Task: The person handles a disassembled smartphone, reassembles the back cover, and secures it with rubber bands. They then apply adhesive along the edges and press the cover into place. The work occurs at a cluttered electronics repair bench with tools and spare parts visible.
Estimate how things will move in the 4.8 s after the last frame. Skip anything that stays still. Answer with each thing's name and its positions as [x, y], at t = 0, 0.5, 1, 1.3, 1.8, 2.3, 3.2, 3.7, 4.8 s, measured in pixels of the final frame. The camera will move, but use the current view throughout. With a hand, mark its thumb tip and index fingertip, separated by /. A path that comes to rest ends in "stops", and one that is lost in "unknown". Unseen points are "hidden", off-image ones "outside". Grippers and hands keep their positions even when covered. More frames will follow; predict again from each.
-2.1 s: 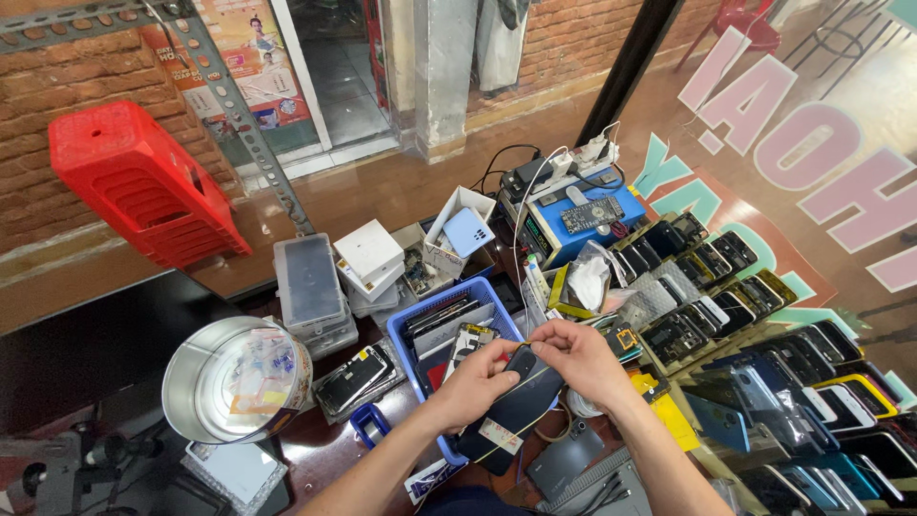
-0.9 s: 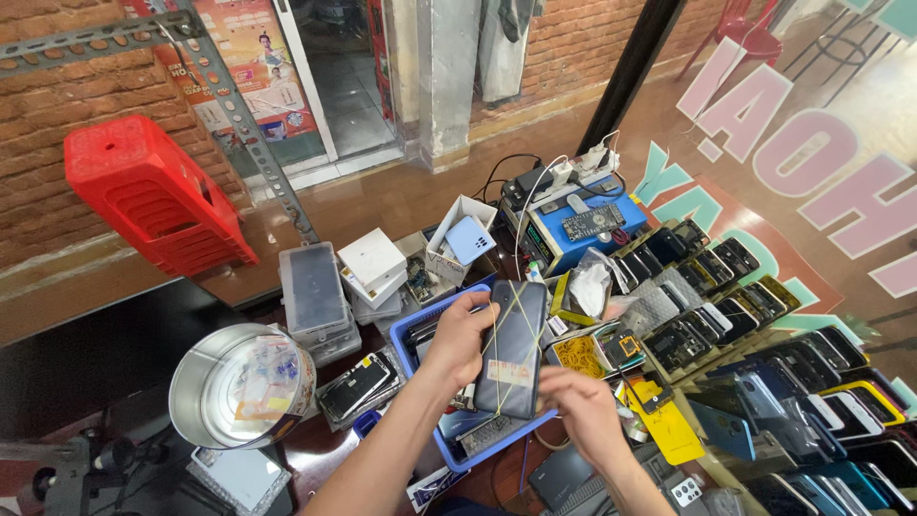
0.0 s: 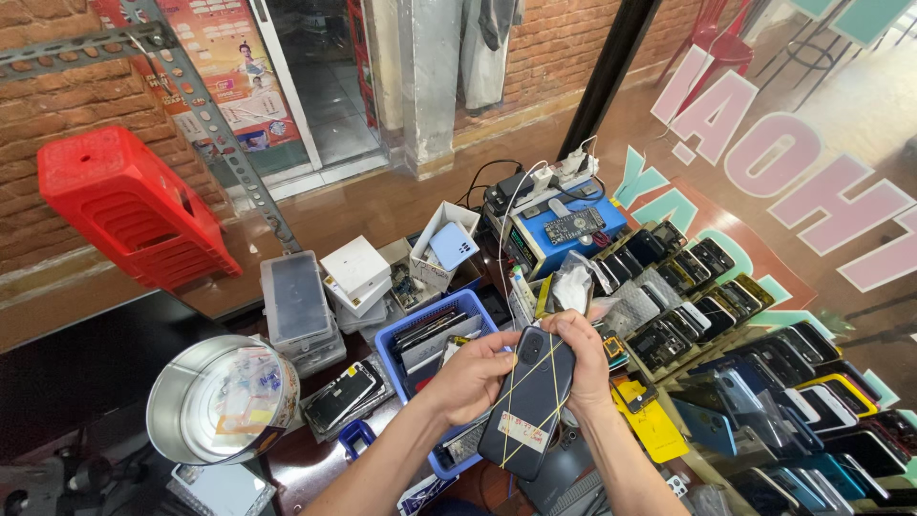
dark smartphone with label sticker: [529, 401] [501, 344] [495, 353] [495, 350] [496, 323] [511, 334] [496, 357] [502, 368] [583, 429]
yellow rubber band: [529, 393] [499, 335] [491, 346] [490, 343] [489, 322] [503, 334] [483, 306] [520, 346] [566, 408]
left hand: [513, 355]/[530, 341] [462, 311]/[477, 299] [468, 336]/[480, 332] [466, 334]/[479, 329] [465, 336]/[472, 331] [478, 347]/[484, 335] [470, 330]/[473, 302] [499, 369]/[512, 346] [568, 422]/[570, 406]
right hand: [563, 326]/[554, 334] [522, 360]/[518, 328] [519, 388]/[522, 342] [521, 376]/[526, 338] [554, 350]/[560, 335] [568, 342]/[571, 320] [520, 391]/[519, 362] [509, 396]/[503, 377] [590, 459]/[596, 429]

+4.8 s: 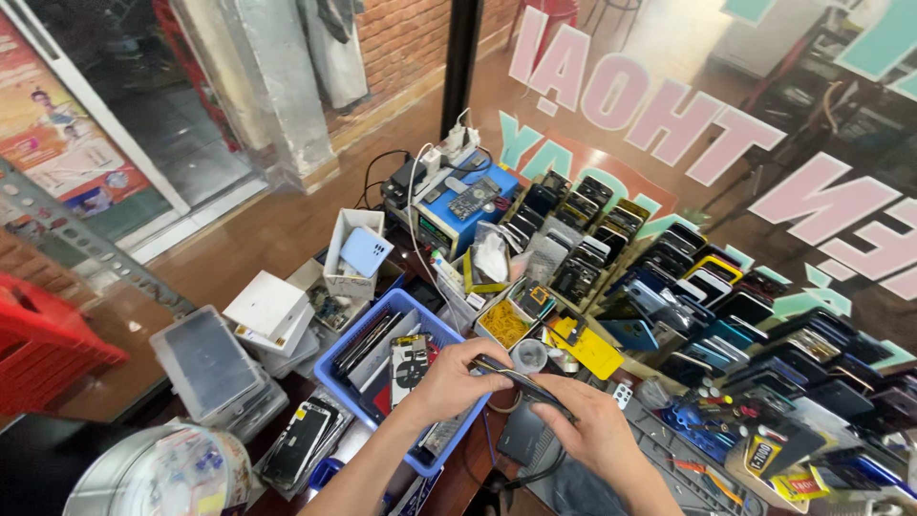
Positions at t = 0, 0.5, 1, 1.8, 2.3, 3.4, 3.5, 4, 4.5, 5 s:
dark smartphone with label sticker: [524, 386] [592, 391] [642, 384] [596, 346] [567, 337] [585, 353] stops
left hand: [510, 384]/[508, 369] [574, 387]/[579, 373] [619, 367]/[623, 358] [585, 326]/[589, 317] [555, 319]/[559, 310] [578, 334]/[582, 324] stops
right hand: [537, 409]/[535, 381] [607, 416]/[604, 391] [661, 408]/[666, 375] [620, 374]/[618, 346] [587, 362]/[586, 336] [608, 380]/[609, 357] stops

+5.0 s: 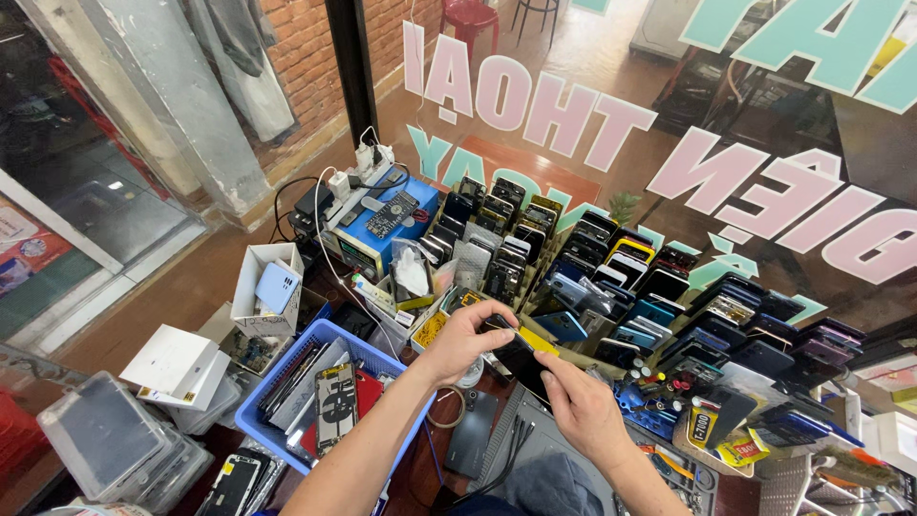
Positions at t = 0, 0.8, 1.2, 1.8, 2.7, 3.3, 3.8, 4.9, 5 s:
dark smartphone with label sticker: [521, 360] [539, 373] [598, 414] [615, 414] [555, 358] [549, 351] [550, 352] [557, 347] [555, 341]
black multi-head charging cable: [512, 456] [512, 456] [509, 454] [506, 438] [514, 413] [516, 393] [520, 387] [511, 393] [510, 385]
yellow rubber band: hidden hidden [590, 369] [606, 371] [541, 357] [532, 351] [531, 352] [533, 346] [534, 343]
left hand: [511, 338]/[514, 327] [535, 353]/[539, 341] [537, 409]/[524, 403] [504, 441]/[503, 434] [521, 409]/[527, 405] [526, 388]/[525, 370] [532, 374]/[521, 348] [519, 374]/[523, 377] [514, 371]/[520, 374]
right hand: [545, 378]/[542, 355] [539, 409]/[542, 359] [600, 410]/[586, 424] [641, 407]/[598, 409] [586, 347]/[550, 341] [580, 339]/[534, 337] [574, 337]/[529, 338] stops

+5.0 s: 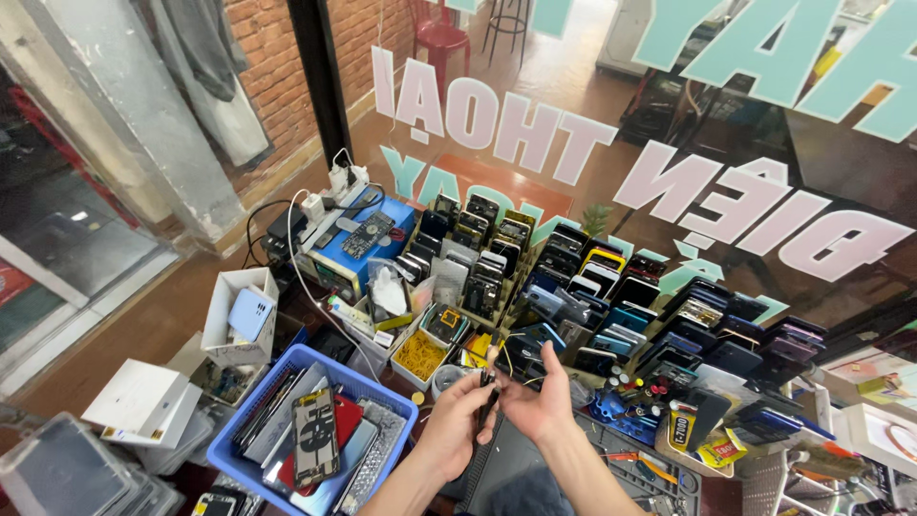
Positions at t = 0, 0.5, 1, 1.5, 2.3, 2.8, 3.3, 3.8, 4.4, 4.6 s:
black multi-head charging cable: [486, 398] [494, 424] [499, 421] [498, 416] [502, 405] [504, 407] [504, 408] [494, 407] [503, 402] [503, 406]
left hand: [490, 385]/[496, 387] [503, 410]/[511, 398] [508, 409]/[518, 399] [505, 406]/[511, 399] [501, 397]/[497, 385] [502, 399]/[500, 388] [505, 399]/[502, 393] [496, 386]/[505, 381] [506, 392]/[502, 377] [505, 394]/[502, 386]
right hand: [547, 342]/[508, 345] [551, 339]/[505, 345] [544, 339]/[499, 347] [540, 340]/[499, 344] [528, 345]/[497, 344] stops

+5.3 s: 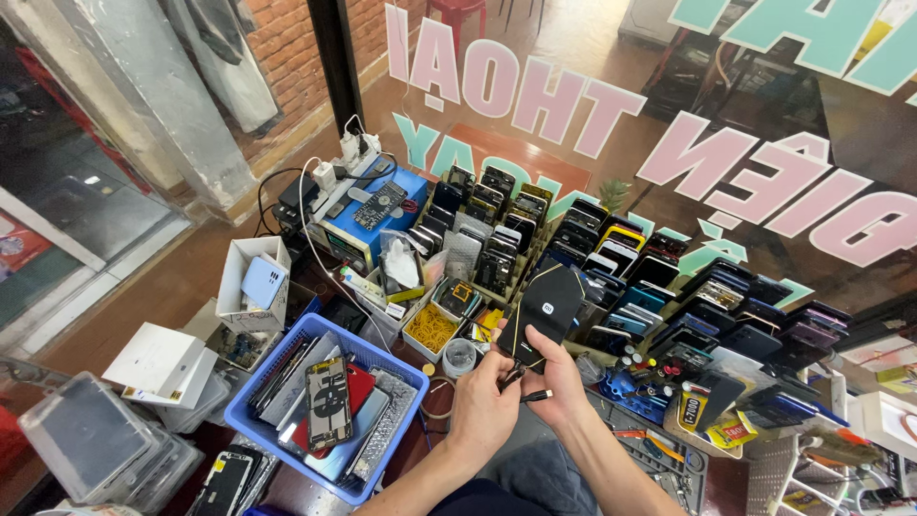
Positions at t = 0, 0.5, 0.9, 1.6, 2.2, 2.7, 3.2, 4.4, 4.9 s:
dark smartphone with label sticker: [543, 315] [511, 343] [487, 350] [480, 343] [474, 334] [465, 356] [478, 361] [445, 329] [315, 317]
black multi-head charging cable: [519, 387] [515, 443] [522, 436] [508, 437] [497, 431] [499, 444] [484, 454] [491, 402] [522, 446]
yellow rubber band: [520, 308] [495, 358] [472, 367] [465, 357] [458, 350] [448, 368] [460, 341] [443, 361] [318, 346]
left hand: [517, 375]/[512, 366] [486, 343]/[476, 329] [473, 359]/[472, 347] [477, 377]/[483, 374] [474, 390]/[477, 375] [435, 337]/[449, 323] [459, 358]/[470, 341] [418, 317]/[422, 311] [281, 315]/[286, 313]
right hand: [531, 328]/[506, 324] [508, 363]/[497, 361] [514, 357]/[505, 346] [511, 359]/[502, 362] [504, 354]/[494, 355] [485, 371]/[485, 343] [494, 361]/[492, 343] [485, 390]/[480, 392] [517, 414]/[521, 417]

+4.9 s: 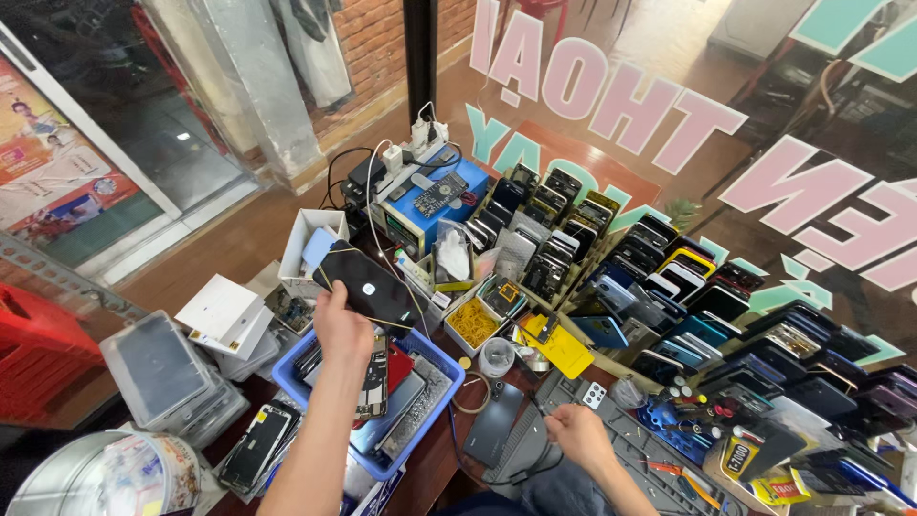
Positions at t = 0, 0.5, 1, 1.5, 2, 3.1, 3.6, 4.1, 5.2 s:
dark smartphone with label sticker: [367, 287] [353, 386] [376, 370] [402, 390] [418, 394] [498, 395] [511, 395] [493, 354] [456, 418]
yellow rubber band: [365, 315] [350, 377] [376, 365] [401, 380] [415, 385] [497, 384] [511, 385] [490, 348] [448, 423]
yellow rubber band: hidden hidden hidden hidden hidden [514, 318] [519, 321] [510, 327] [439, 426]
left hand: [336, 280]/[341, 278] [315, 351]/[363, 353] [365, 361]/[380, 346] [391, 346]/[395, 330] [403, 361]/[406, 341] [507, 363]/[500, 318] [516, 353]/[520, 326] [484, 306]/[498, 299] [449, 387]/[460, 379]
right hand: [545, 419]/[548, 423] [490, 355]/[490, 340] [477, 331]/[475, 334] [479, 325]/[476, 320] [474, 336]/[474, 333] [527, 311]/[525, 312] [534, 327]/[530, 327] [533, 368]/[539, 364] [505, 391]/[492, 358]

